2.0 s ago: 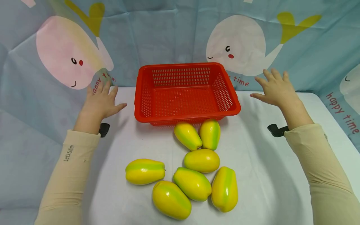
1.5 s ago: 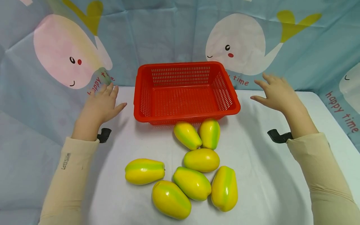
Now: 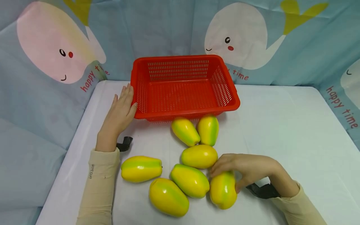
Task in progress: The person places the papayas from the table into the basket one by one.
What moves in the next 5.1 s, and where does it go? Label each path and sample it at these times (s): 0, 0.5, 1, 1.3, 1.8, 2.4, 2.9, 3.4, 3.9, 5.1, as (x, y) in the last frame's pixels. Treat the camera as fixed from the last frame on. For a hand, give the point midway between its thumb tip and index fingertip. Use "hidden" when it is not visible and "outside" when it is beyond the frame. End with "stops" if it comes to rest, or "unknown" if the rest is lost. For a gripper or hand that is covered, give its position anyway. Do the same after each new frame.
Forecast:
yellow-green papaya: (223, 189) (226, 186) (231, 156) (225, 122) (212, 92) (200, 89) (199, 92) (199, 93) (199, 96) (204, 103)
right hand: (221, 187) (223, 188) (232, 156) (228, 122) (213, 90) (199, 87) (197, 90) stops

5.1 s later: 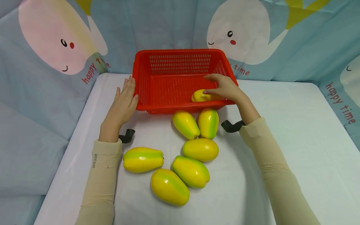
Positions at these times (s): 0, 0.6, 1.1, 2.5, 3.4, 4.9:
yellow-green papaya: (170, 187) (170, 187) (170, 187) (169, 186) (162, 181) (177, 144)
right hand: (201, 85) (203, 104) (198, 138) (163, 188) (161, 183) (180, 144)

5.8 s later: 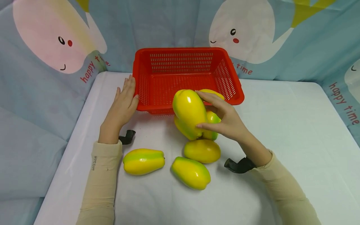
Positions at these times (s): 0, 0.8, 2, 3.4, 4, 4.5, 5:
yellow-green papaya: (190, 112) (193, 86) (183, 86) (184, 93) stops
right hand: (194, 110) (195, 83) (181, 81) (180, 87) (186, 85) (195, 95) (208, 120)

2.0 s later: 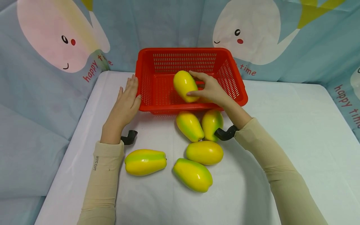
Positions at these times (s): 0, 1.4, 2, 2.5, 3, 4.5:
right hand: (184, 82) (183, 87) (189, 86) (199, 96) (211, 122) (191, 180)

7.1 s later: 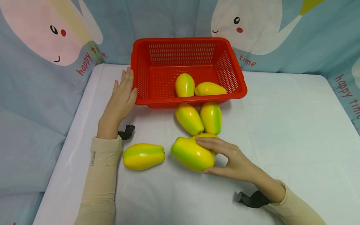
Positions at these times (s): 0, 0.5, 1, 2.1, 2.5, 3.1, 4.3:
yellow-green papaya: (193, 154) (195, 143) (192, 132) (186, 97) (182, 87) (175, 79) (166, 91)
right hand: (197, 159) (200, 148) (198, 135) (189, 100) (185, 87) (174, 76) (166, 84)

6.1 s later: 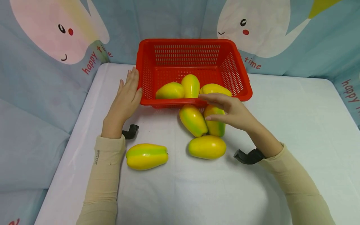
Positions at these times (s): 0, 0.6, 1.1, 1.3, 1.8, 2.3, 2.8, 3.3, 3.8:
yellow-green papaya: (207, 148) (207, 148) (207, 148) (207, 147) (205, 150) (204, 157) (203, 158) (203, 158) (213, 137)
right hand: (201, 108) (210, 135) (208, 144) (206, 146) (203, 152) (201, 158) (200, 159) (202, 159) (212, 139)

